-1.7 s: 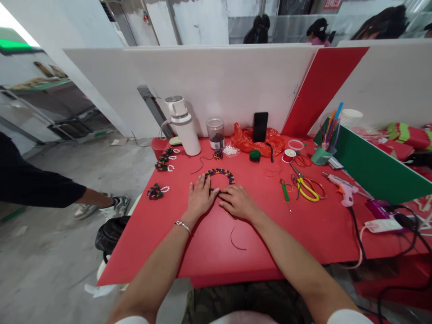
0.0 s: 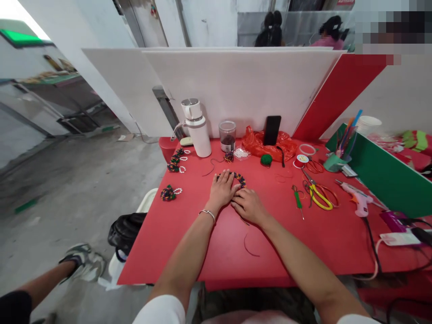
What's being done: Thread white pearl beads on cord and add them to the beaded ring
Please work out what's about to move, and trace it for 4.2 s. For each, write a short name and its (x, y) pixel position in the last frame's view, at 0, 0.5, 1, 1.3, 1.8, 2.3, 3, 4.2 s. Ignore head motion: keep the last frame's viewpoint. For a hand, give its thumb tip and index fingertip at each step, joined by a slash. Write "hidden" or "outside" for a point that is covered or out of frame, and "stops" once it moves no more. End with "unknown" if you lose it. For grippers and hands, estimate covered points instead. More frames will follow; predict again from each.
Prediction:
left hand: (237, 184)/(233, 173) (240, 188)/(243, 180) stops
right hand: (231, 203)/(229, 201) (236, 202)/(235, 206) (241, 196)/(239, 202) (241, 196)/(239, 201) (241, 196)/(238, 201) (253, 180)/(250, 181) (258, 157)/(253, 155) (250, 165)/(244, 163)

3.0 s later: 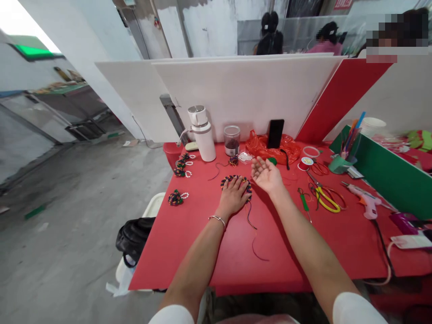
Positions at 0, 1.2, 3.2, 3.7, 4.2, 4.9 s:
right hand: (264, 160)/(259, 158) (256, 168)/(250, 166) (353, 186)/(307, 204) unknown

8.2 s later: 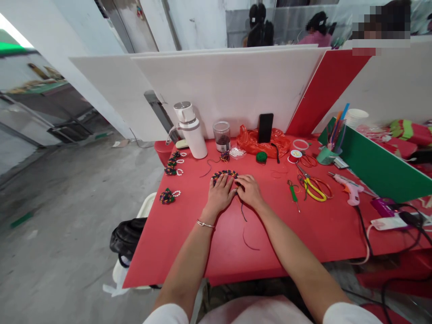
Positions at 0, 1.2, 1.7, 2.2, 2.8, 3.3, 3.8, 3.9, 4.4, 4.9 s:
dark multicolored beaded ring with cord: (225, 183) (214, 185) (212, 184) (212, 182) (212, 182) (212, 185) (212, 184) (212, 185) (213, 184) (210, 182)
left hand: (235, 189)/(234, 178) (226, 187)/(224, 178) (223, 191)/(230, 187) (223, 194)/(229, 187) (217, 192)/(225, 185) (218, 192)/(225, 181) (217, 194)/(220, 193) (216, 194)/(220, 193) (220, 195)/(229, 189) (221, 192)/(228, 182)
right hand: (240, 186)/(233, 181) (229, 196)/(231, 192) (232, 194)/(232, 196) (231, 201)/(234, 202) (229, 197)/(230, 199) (230, 199)/(229, 201) (230, 195)/(230, 197) (232, 195)/(232, 198) (229, 196)/(223, 186) (230, 197)/(229, 199)

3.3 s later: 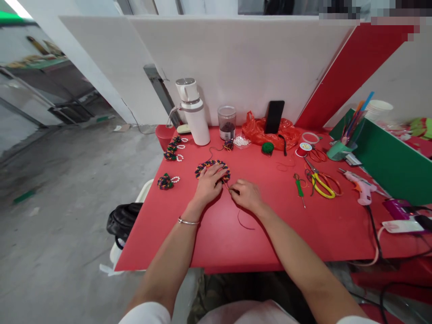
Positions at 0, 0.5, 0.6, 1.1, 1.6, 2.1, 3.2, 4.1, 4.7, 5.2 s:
left hand: (219, 181)/(227, 171) (218, 183)/(220, 182) (217, 183)/(221, 182) (221, 184)/(231, 179) (222, 182)/(231, 172) (224, 180)/(230, 172) (231, 184)/(232, 171) (235, 189)/(231, 173) unknown
right hand: (232, 189)/(230, 191) (231, 185)/(231, 187) (234, 185)/(233, 188) (230, 186)/(225, 176) (231, 187)/(230, 190) (236, 183)/(237, 184) (238, 179)/(233, 177) stops

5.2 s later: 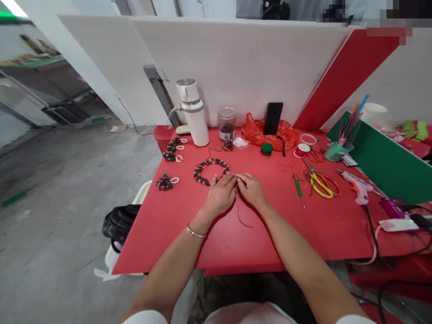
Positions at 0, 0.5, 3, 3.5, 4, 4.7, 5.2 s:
left hand: (234, 187)/(239, 179) (233, 187)/(233, 177) (248, 195)/(253, 190) (251, 194)/(255, 189) (252, 192)/(255, 198) (245, 188)/(246, 193) (246, 184)/(251, 185)
right hand: (239, 179)/(233, 176) (260, 167)/(267, 153) (226, 190)/(226, 188) (233, 183)/(228, 183) (259, 166)/(257, 161) (223, 149)/(223, 142) (253, 150)/(254, 142)

